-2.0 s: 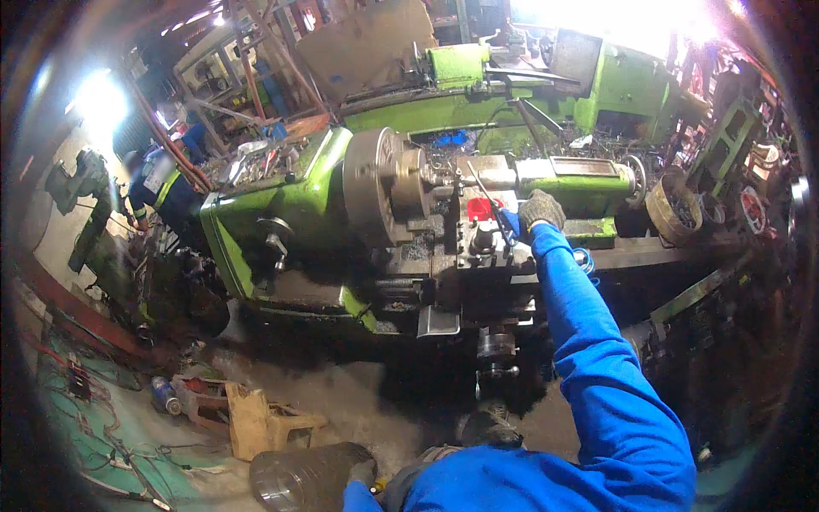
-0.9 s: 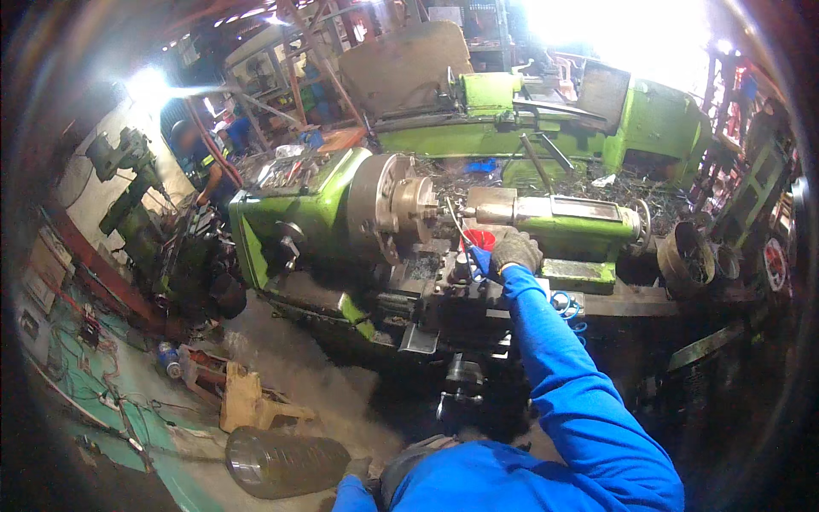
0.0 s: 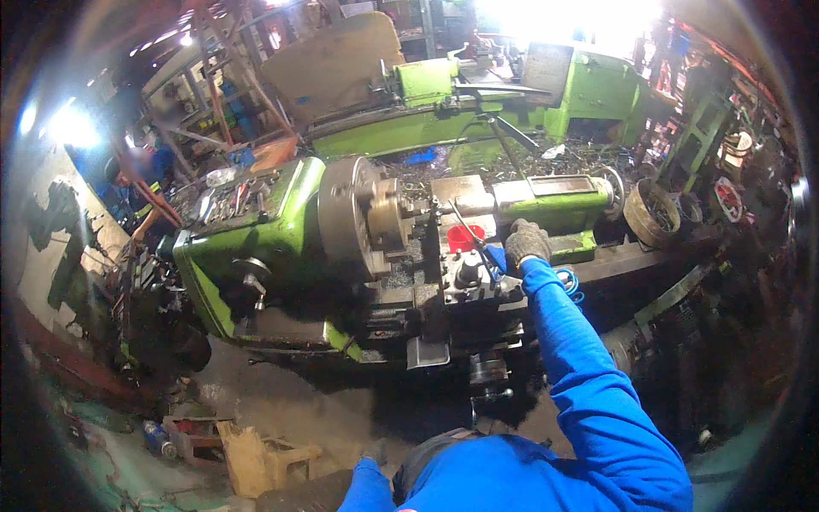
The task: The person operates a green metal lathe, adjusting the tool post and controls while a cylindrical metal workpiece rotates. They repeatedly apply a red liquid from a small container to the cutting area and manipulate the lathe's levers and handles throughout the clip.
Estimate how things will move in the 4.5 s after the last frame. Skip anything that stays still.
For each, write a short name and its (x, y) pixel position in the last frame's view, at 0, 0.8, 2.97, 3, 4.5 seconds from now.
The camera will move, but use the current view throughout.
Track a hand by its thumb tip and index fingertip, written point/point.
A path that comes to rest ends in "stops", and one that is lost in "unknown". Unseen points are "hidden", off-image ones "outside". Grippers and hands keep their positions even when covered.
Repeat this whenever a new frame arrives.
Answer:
left hand: (389, 448)/(384, 440) (385, 459)/(377, 455) (394, 463)/(389, 462) (395, 464)/(389, 462) (391, 419)/(388, 422)
right hand: (513, 236)/(516, 231) (503, 233)/(509, 228) (501, 218)/(507, 223) (500, 217)/(506, 220) (550, 449)/(556, 450)

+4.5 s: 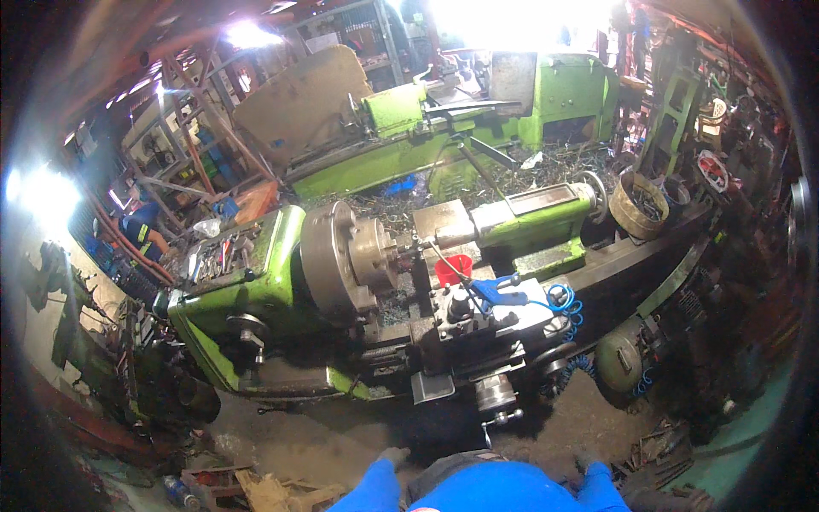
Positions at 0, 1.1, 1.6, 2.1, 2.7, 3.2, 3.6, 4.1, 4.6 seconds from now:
blue air blow gun: (489, 291) (489, 291) (489, 291) (487, 294) (479, 224) (434, 252) (429, 256) (438, 257) (431, 260)
left hand: (406, 452)/(404, 455) (362, 411)/(352, 406) (391, 429)/(376, 421) (394, 446)/(385, 446) (386, 452)/(382, 453) (400, 493)/(400, 497) stops
right hand: (571, 457)/(577, 456) (571, 466)/(579, 463) (560, 383)/(577, 360) (494, 308)/(491, 275) (485, 241)/(480, 225) (434, 266)/(437, 253) stops

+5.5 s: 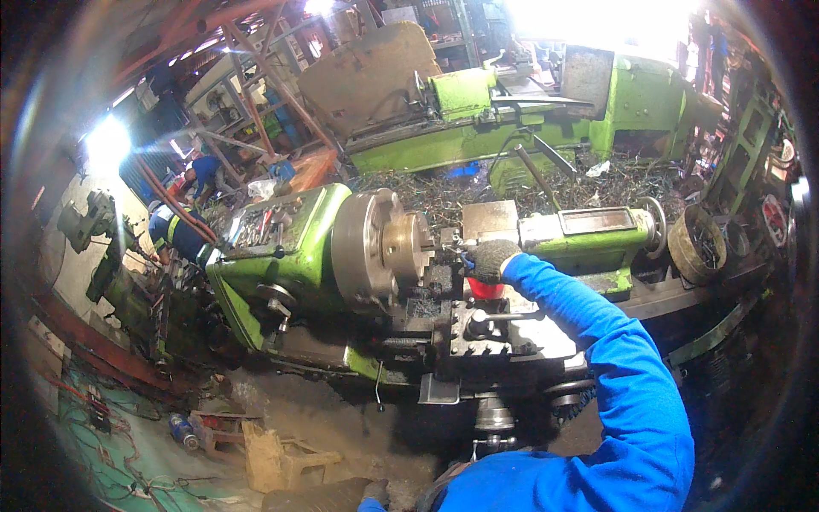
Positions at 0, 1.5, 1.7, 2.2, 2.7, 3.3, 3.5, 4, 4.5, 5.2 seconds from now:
blue air blow gun: (468, 264) (465, 266) (470, 265) (547, 297) (506, 322) stops
small oil brush: hidden hidden hidden hidden hidden (491, 278) (488, 275) (503, 245) (452, 237) (446, 242)
thin metal lathe lever with black knob: (377, 388) (377, 388) (377, 388) (377, 388) (377, 388) (377, 388) (377, 388) (379, 381) (363, 367) (357, 360)
left hand: (385, 479)/(388, 482) (386, 481)/(390, 483) (386, 479)/(390, 480) (394, 458)/(396, 459) (402, 446)/(404, 446) (407, 468)/(405, 469) (396, 444)/(391, 442) (387, 407)/(387, 410) (362, 386)/(372, 386) (346, 370)/(365, 370)
right hand: (467, 269)/(474, 256) (471, 270)/(473, 263) (470, 272)/(477, 262) (534, 297)/(550, 269) (532, 281)/(541, 254) (500, 278)/(500, 272) (509, 274)/(507, 267) (529, 230)/(524, 230) (477, 218)/(479, 219) (451, 226)/(456, 232)

